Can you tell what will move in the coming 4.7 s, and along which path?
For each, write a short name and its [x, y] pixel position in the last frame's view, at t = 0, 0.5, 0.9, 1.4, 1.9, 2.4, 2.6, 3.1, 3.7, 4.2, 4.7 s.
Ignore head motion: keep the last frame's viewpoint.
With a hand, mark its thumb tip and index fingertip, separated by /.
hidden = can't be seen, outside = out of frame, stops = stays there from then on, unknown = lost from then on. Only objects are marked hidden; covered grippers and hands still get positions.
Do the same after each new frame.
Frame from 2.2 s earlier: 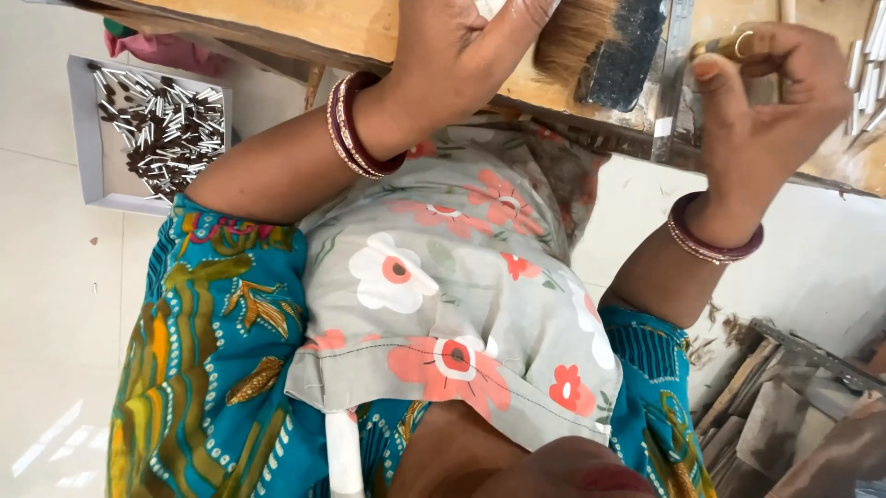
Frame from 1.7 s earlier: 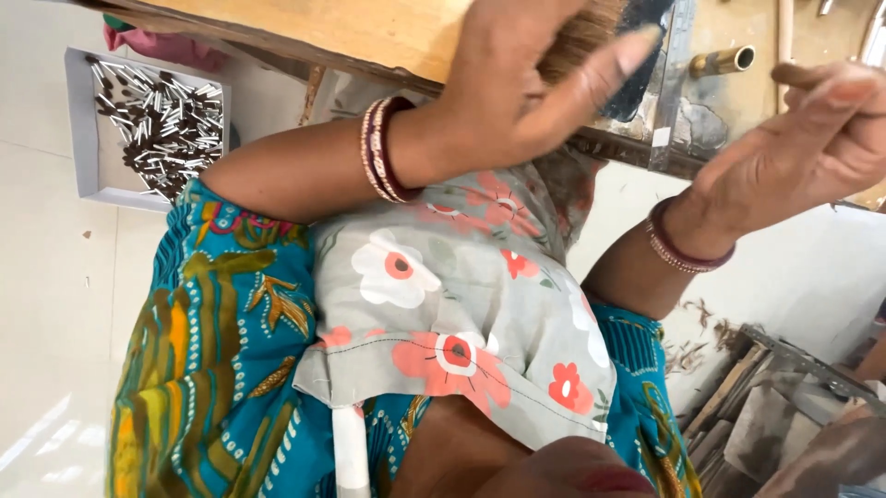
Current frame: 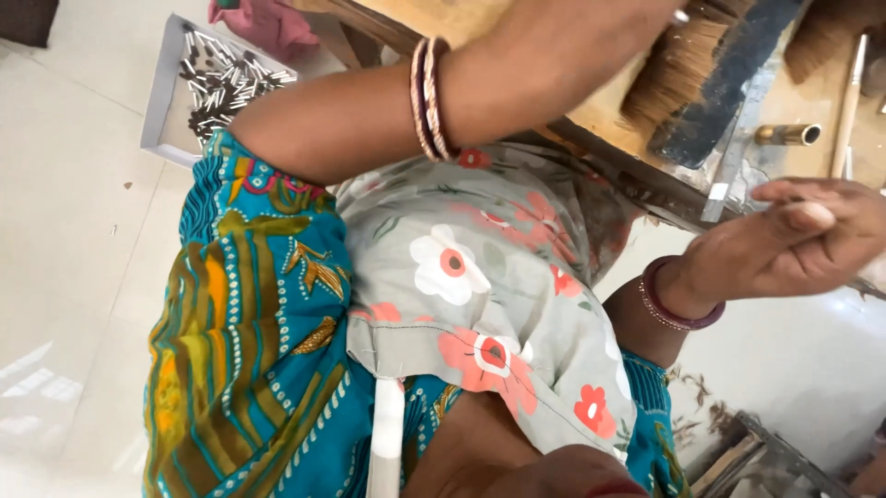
thin wooden stick with metal tip: [847, 108] [847, 108] [847, 108] [847, 108] [847, 108] [847, 108] [847, 108] [743, 200] [730, 168] [808, 141] [808, 141]
silver metal ferrule: hidden [738, 183] [702, 182] [702, 187] [710, 169] [714, 169] [723, 122] [705, 33] [708, 76] [701, 145] [694, 207]
small tuft of brown bristles: hidden [753, 195] [717, 195] [730, 191] [744, 187] hidden hidden hidden [701, 52] hidden hidden
right hand: [829, 228]/[811, 218] [782, 217]/[771, 198] [727, 197]/[746, 190] [686, 203]/[724, 186] [701, 236]/[797, 176] [712, 219]/[732, 190] [824, 149]/[806, 159] [739, 219]/[759, 218] [738, 179]/[757, 184] [684, 231]/[690, 192] [684, 249]/[702, 219]

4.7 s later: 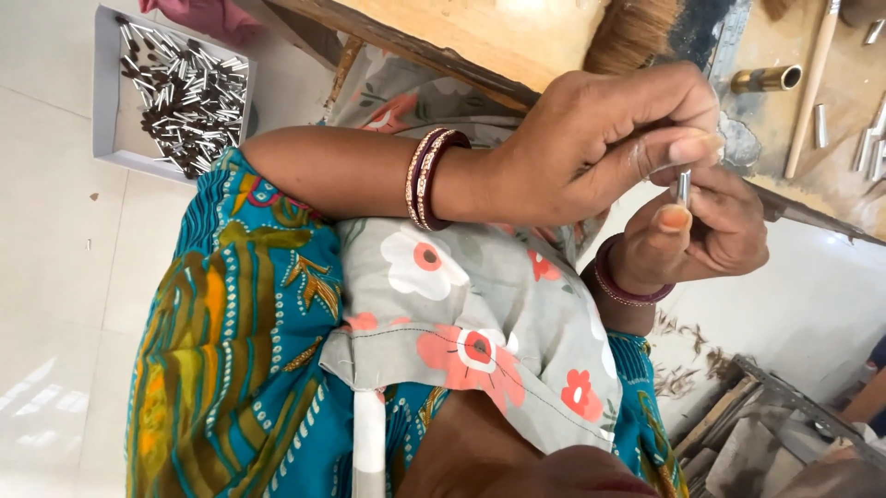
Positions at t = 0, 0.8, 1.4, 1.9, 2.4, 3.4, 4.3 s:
silver metal ferrule: [682, 187] [726, 198] [680, 212] hidden hidden hidden hidden
small tuft of brown bristles: hidden [745, 170] [688, 190] hidden hidden hidden hidden
left hand: [696, 146]/[675, 143] [637, 230]/[632, 189] [594, 204]/[583, 196] unknown
right hand: [674, 231]/[690, 196] [709, 215]/[727, 211] [679, 228]/[688, 217] unknown

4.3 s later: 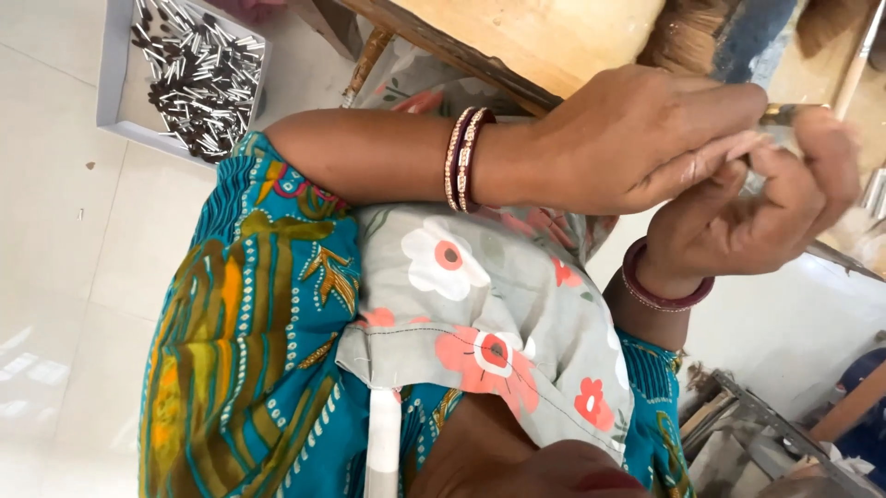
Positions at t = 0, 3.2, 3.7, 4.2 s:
right hand: [730, 166]/[766, 143] [748, 107]/[779, 124] [749, 130]/[782, 130] outside/[840, 154]

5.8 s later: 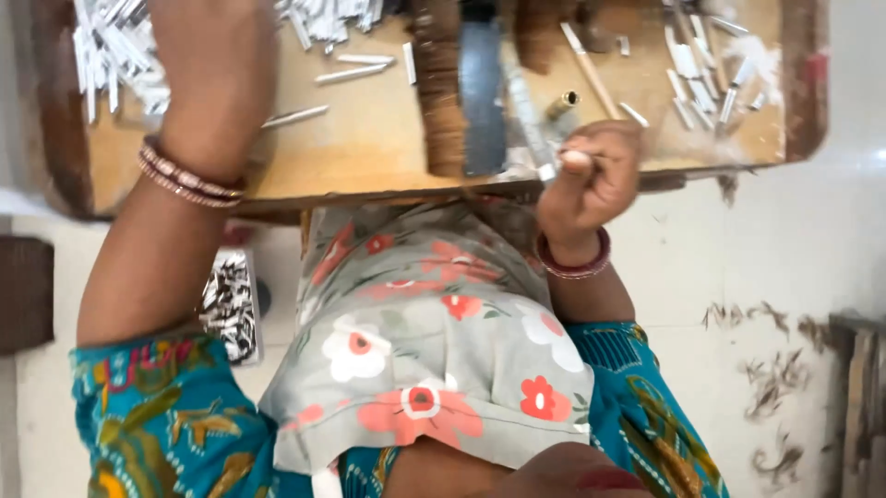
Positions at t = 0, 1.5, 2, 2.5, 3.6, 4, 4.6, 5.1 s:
silver metal ferrule: hidden [510, 224] [497, 168] [498, 176] [484, 178] [489, 192] [539, 167] hidden
small tuft of brown bristles: hidden hidden [524, 167] hidden [515, 179] [509, 191] hidden hidden
right hand: [575, 155]/[578, 145] [547, 196]/[546, 183] [546, 174]/[544, 156] [527, 184]/[537, 163] [513, 225]/[543, 144] [507, 264]/[527, 164] [559, 178]/[557, 162] [535, 137]/[554, 117]

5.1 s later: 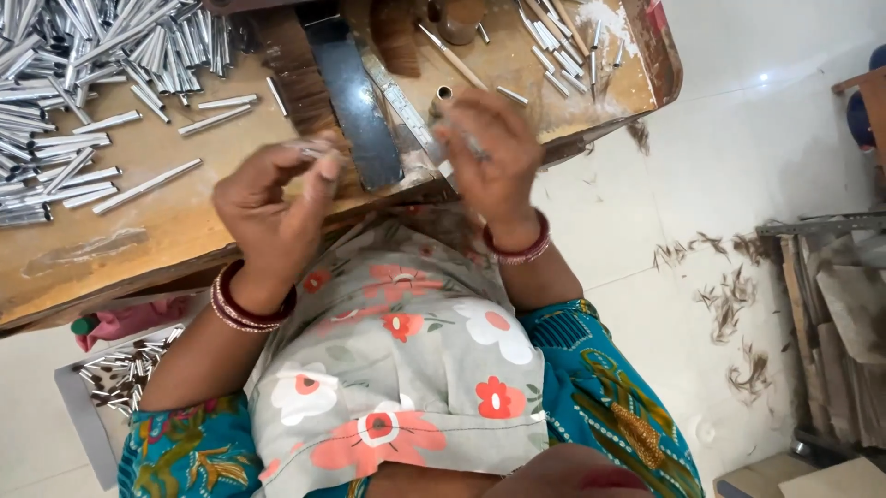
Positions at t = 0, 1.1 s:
thin wooden stick with metal tip: [455, 62] [382, 167]
left hand: [342, 169]/[337, 161] [276, 141]/[292, 141]
right hand: [431, 137]/[442, 115] [408, 182]/[414, 175]

